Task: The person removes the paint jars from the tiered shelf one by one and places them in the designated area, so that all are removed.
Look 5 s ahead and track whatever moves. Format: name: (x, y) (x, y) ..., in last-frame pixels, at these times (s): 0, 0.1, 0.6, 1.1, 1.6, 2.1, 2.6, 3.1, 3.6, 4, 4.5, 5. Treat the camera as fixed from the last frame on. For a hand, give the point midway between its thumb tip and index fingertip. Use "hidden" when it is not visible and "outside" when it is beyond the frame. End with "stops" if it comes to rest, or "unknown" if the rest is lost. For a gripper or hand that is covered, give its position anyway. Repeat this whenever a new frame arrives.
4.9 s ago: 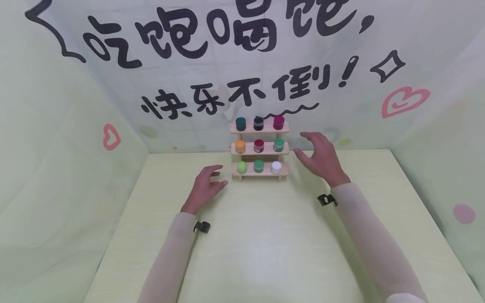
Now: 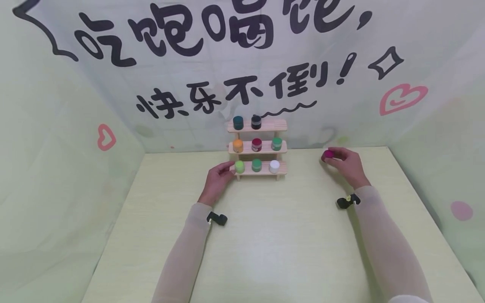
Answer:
magenta paint jar: (327, 156) (327, 157) (327, 163) (326, 164) (322, 165) stops
right hand: (329, 153) (328, 155) (328, 162) (329, 161) (333, 152) (322, 142) (304, 134) (286, 127) (270, 119) (260, 117) (256, 120) (261, 119)

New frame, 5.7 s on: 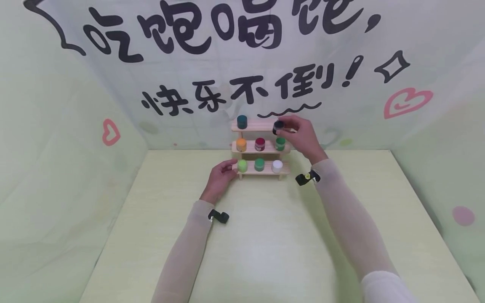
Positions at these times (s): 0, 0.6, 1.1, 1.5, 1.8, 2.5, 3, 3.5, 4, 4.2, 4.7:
black paint jar: (278, 127) (293, 135) (307, 147) (314, 151) (322, 153) (339, 158) (344, 163) (344, 167) stops
right hand: (280, 125) (294, 133) (309, 144) (316, 149) (324, 152) (343, 155) (347, 160) (347, 165) (351, 162) (354, 159) (347, 151)

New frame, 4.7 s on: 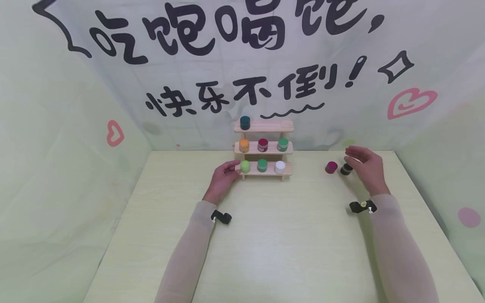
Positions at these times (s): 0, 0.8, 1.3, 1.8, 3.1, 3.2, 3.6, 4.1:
right hand: (350, 152) (331, 140) (320, 134) (305, 130) (253, 119) (251, 118) (245, 120) (245, 120)

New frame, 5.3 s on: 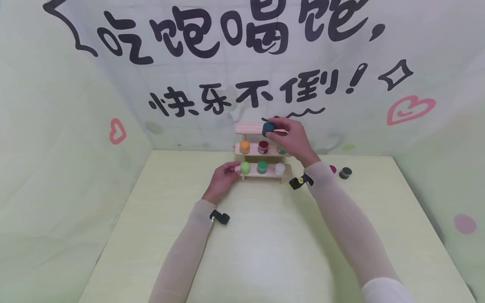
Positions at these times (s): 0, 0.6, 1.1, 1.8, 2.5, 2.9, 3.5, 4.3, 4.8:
dark teal paint jar: (268, 129) (287, 137) (304, 138) (334, 144) (349, 154) (352, 160) (360, 166) (362, 173) (362, 174)
right hand: (268, 127) (289, 135) (307, 135) (337, 141) (353, 152) (356, 158) (364, 164) (366, 171) (371, 165)

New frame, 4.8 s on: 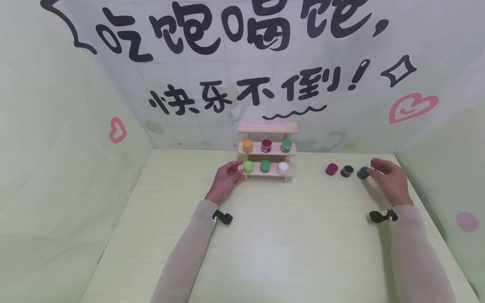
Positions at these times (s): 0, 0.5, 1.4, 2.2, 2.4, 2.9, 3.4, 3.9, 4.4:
green paint jar: (286, 146) (286, 146) (286, 146) (286, 146) (286, 146) (286, 145) (287, 145) (292, 147) (299, 150)
right hand: (373, 164) (367, 157) (331, 146) (300, 144) (297, 143) (290, 144) (288, 144) (292, 146) (300, 148)

